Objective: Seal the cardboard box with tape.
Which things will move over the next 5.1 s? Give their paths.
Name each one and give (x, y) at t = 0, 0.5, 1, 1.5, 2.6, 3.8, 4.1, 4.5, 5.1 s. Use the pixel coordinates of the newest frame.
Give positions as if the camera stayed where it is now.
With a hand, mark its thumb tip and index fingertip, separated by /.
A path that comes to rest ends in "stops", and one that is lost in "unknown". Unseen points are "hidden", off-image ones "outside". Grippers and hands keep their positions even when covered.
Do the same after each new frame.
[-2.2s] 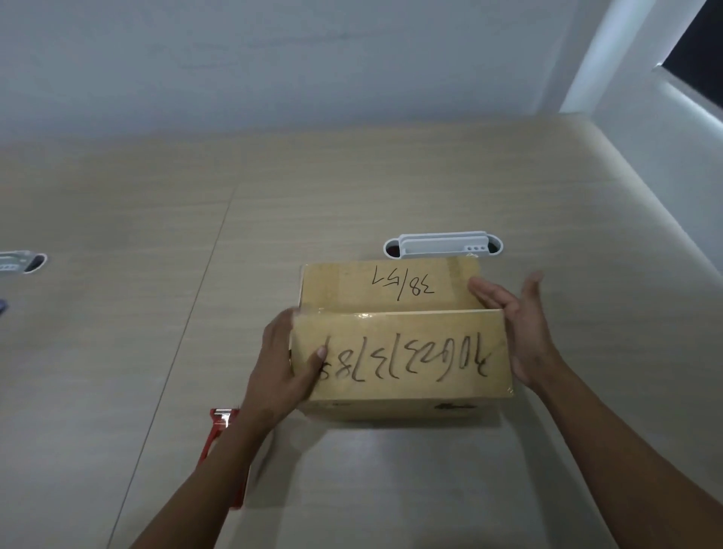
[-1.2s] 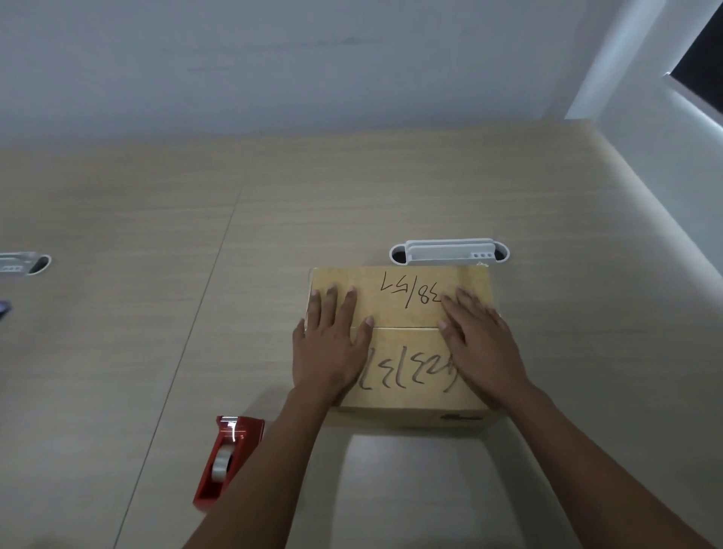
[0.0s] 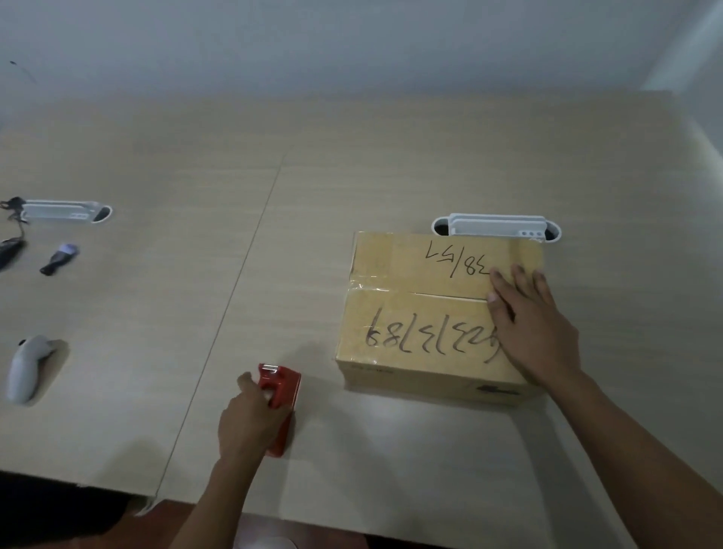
red tape dispenser: (276, 405) (401, 259) (423, 277) (426, 281) (331, 249) (319, 275) stops
left hand: (285, 406)/(252, 383) (390, 281)/(392, 235) (423, 302)/(442, 253) (421, 302)/(423, 263) (320, 264)/(328, 239) (312, 283)/(320, 264) stops
right hand: (495, 292)/(497, 265) (504, 292)/(502, 266) (499, 294)/(499, 271) (433, 262)/(454, 279) (555, 277)/(574, 294) (535, 299)/(561, 305) (536, 297)/(556, 307) (539, 291)/(562, 305) (543, 289)/(559, 301)

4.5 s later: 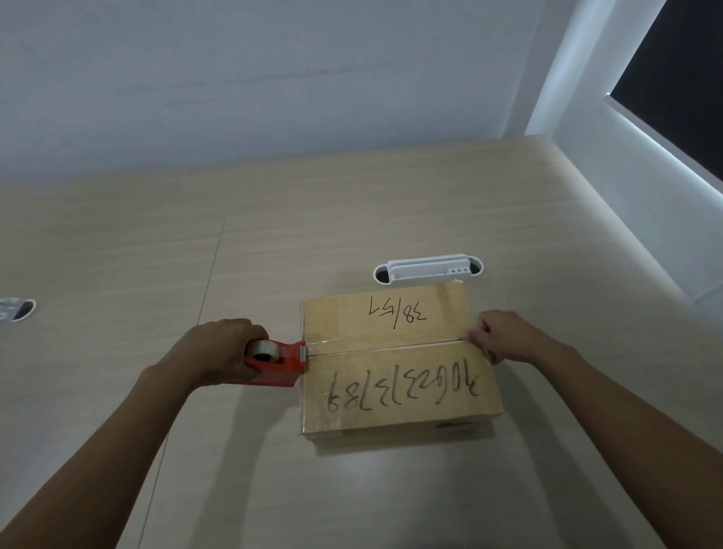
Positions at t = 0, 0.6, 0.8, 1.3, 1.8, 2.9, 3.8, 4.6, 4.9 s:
red tape dispenser: (265, 363) (265, 362) (265, 363) (266, 363) (254, 369) (254, 372) stops
left hand: (262, 370)/(268, 345) (262, 368)/(267, 344) (261, 369)/(266, 345) (262, 372)/(265, 347) (251, 382)/(255, 353) (267, 371)/(252, 381) (306, 347)/(304, 355) (298, 337)/(298, 353) (336, 326)/(320, 298)
right hand: (462, 333)/(482, 342) (465, 330)/(480, 337) (467, 329)/(491, 324) (426, 338)/(432, 310) (316, 379)/(320, 334) (298, 386)/(300, 343) (442, 337)/(454, 311) (448, 337)/(468, 303) (449, 333)/(466, 304)

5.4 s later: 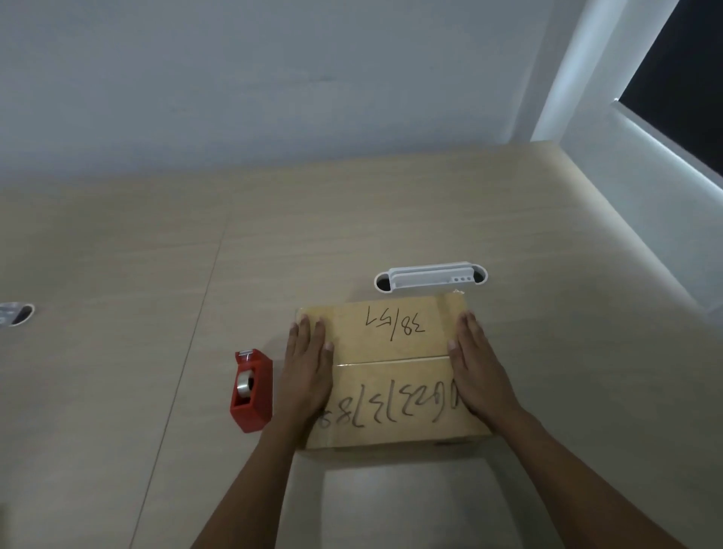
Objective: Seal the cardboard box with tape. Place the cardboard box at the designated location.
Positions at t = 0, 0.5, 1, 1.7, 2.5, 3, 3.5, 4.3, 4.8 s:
brown cardboard box with handwriting: (387, 374) (387, 374) (387, 374) (391, 374) (487, 356) outside hidden hidden hidden
left hand: (329, 344)/(315, 315) (321, 346)/(300, 319) (306, 351)/(292, 328) (307, 349)/(293, 325) (348, 265)/(331, 228) outside unknown
right hand: (452, 342)/(462, 313) (463, 343)/(475, 314) (472, 342)/(472, 315) (472, 342)/(474, 316) (639, 280)/(639, 241) unknown

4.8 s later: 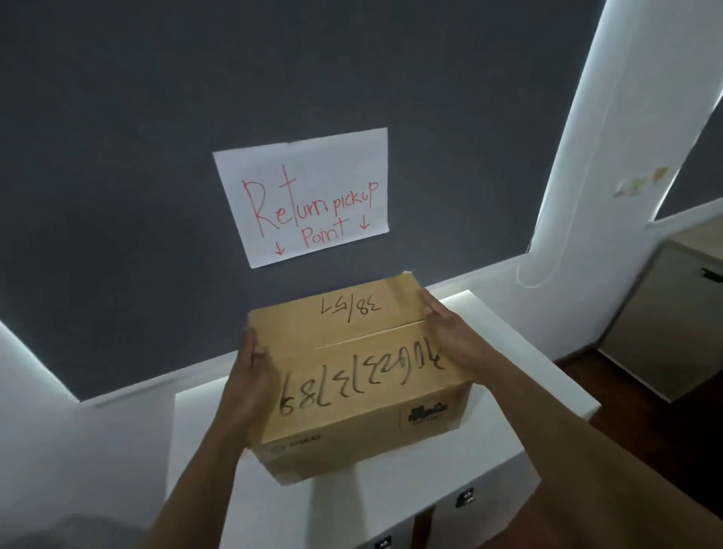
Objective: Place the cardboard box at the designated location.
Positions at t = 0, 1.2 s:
brown cardboard box with handwriting: (352, 371) (351, 350)
left hand: (265, 339)/(266, 327) (275, 319)/(261, 317)
right hand: (423, 294)/(412, 294) (400, 288)/(397, 278)

